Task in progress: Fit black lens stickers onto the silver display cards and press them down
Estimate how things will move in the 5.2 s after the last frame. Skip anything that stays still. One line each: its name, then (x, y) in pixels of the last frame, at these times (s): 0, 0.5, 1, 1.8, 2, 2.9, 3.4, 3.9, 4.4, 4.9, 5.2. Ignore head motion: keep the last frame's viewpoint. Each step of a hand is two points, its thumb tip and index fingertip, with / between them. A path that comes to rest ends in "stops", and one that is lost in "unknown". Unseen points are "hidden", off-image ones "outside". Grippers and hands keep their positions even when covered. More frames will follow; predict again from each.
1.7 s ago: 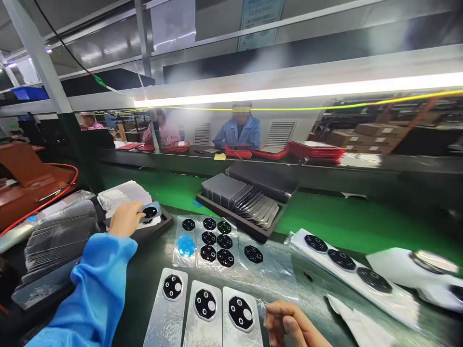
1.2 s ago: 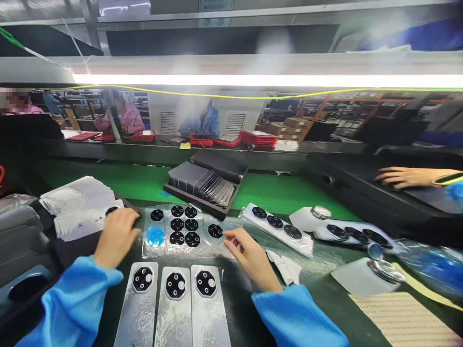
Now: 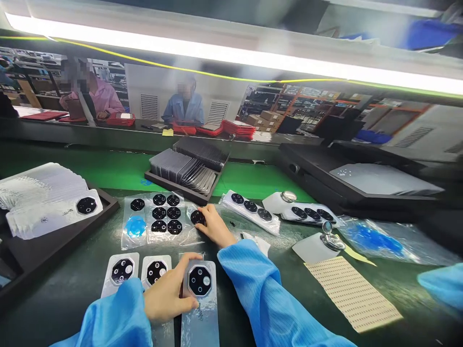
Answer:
silver display card: (200, 308) (203, 281) (201, 276) (201, 273) (201, 273) (198, 271) stops
black lens sticker: (198, 218) (198, 218) (206, 213) (210, 232) (210, 233) (206, 248) (205, 254) stops
left hand: (196, 307)/(201, 261) (204, 287)/(200, 260) (201, 284)/(199, 260) (195, 284)/(198, 258) (195, 283)/(198, 258) (193, 281)/(197, 257) stops
right hand: (196, 225)/(194, 210) (197, 225)/(196, 214) (205, 221)/(206, 210) (211, 239)/(210, 227) (211, 240)/(210, 228) (209, 259)/(205, 240) (209, 265)/(205, 247) stops

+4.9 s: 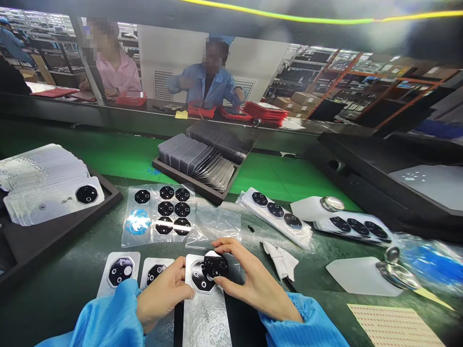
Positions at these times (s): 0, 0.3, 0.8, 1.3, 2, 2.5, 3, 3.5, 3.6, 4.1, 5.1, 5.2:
black lens sticker: (215, 265) (215, 265) (216, 263) (219, 259) (220, 256) stops
left hand: (195, 296)/(205, 266) (195, 296)/(205, 267) (195, 295)/(205, 266) (204, 291)/(206, 264) (204, 290)/(206, 262) (204, 290)/(204, 261) (205, 292)/(206, 264) (204, 290)/(200, 255) (203, 289)/(198, 253) (204, 287)/(200, 253) (205, 288)/(201, 259) (205, 289)/(201, 261)
right hand: (219, 276)/(216, 256) (220, 276)/(216, 256) (221, 275)/(216, 254) (221, 271)/(219, 250) (222, 269)/(220, 246) (224, 268)/(221, 246) (223, 266)/(221, 245) stops

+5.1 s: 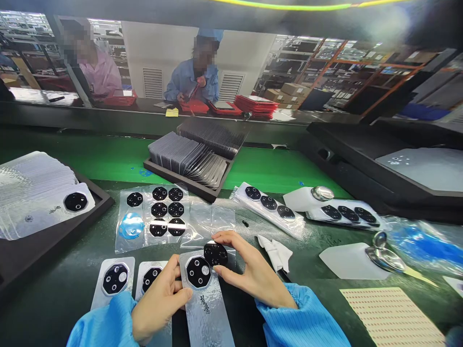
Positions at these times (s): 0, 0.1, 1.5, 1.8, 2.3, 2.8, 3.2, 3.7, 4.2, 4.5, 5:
silver display card: (205, 299) (205, 300) (223, 315) (220, 312) (221, 318) (222, 308) (218, 304) (204, 299) stops
black lens sticker: (216, 254) (216, 255) (221, 245) (221, 243) (219, 242) (217, 243) (217, 242) (215, 238) stops
left hand: (200, 290)/(196, 260) (200, 291)/(196, 262) outside/(215, 314) outside/(212, 310) (201, 346)/(212, 310) (204, 345)/(214, 311) (202, 339)/(210, 306) (195, 288)/(193, 270) (198, 286)/(191, 272) (199, 283)/(192, 268) (199, 281)/(191, 266)
right hand: (219, 264)/(214, 244) (218, 263)/(214, 244) (221, 253)/(220, 235) (220, 250)/(219, 234) (218, 248)/(218, 233) (217, 250)/(217, 235) (217, 250)/(218, 234) (214, 246)/(214, 230) stops

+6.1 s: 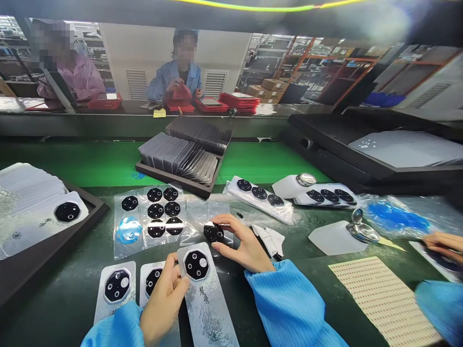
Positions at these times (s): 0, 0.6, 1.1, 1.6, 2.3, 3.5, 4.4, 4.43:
silver display card: (205, 294) (202, 295) (198, 291) (199, 294) (200, 296) (186, 304) (183, 298) (182, 298)
black lens sticker: (213, 232) (212, 235) (198, 262) (197, 263) (197, 263) (191, 269) (188, 264) (187, 263)
left hand: (193, 271)/(192, 257) (194, 271)/(191, 251) (192, 268)/(189, 250) (192, 268)/(190, 252) (193, 267)/(190, 252) (184, 260)/(187, 254) (182, 254)/(186, 250) (181, 253)/(186, 250)
right hand: (215, 241)/(212, 225) (213, 249)/(211, 230) (204, 277)/(197, 253) (202, 278)/(195, 254) (201, 279)/(195, 254) (186, 291)/(191, 265) (201, 251)/(195, 240) (200, 251)/(194, 242)

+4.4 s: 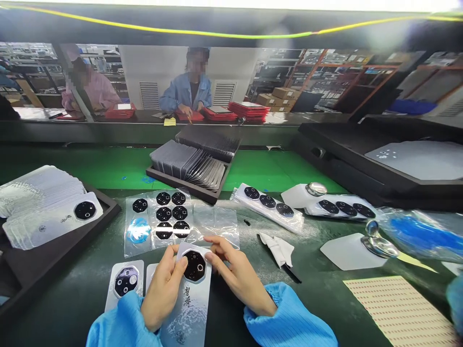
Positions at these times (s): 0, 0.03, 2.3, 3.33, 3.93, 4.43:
silver display card: (188, 299) (187, 298) hidden (48, 229) stops
black lens sticker: (194, 265) (193, 265) hidden (76, 217) stops
right hand: (207, 253)/(202, 242) (206, 253)/(201, 244) (225, 241)/(217, 236) (178, 239)/(176, 223) (138, 206)/(140, 200) (134, 211)/(136, 202)

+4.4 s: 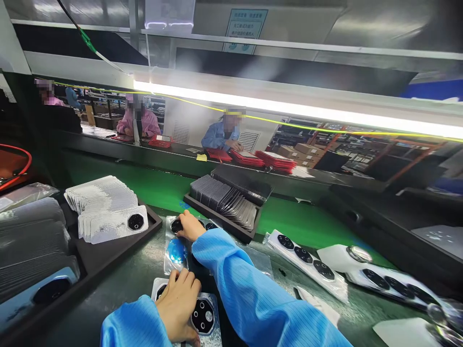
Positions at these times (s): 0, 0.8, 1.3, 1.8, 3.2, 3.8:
black lens sticker: (177, 226) (248, 234) (271, 260) (270, 258) (269, 259) (268, 263)
left hand: outside/(198, 301) (187, 222)/(186, 216) unknown
right hand: (175, 227)/(176, 219) (246, 240)/(248, 224) (270, 266)/(273, 252) (267, 266)/(272, 252) (265, 268)/(269, 252) (264, 270)/(267, 253)

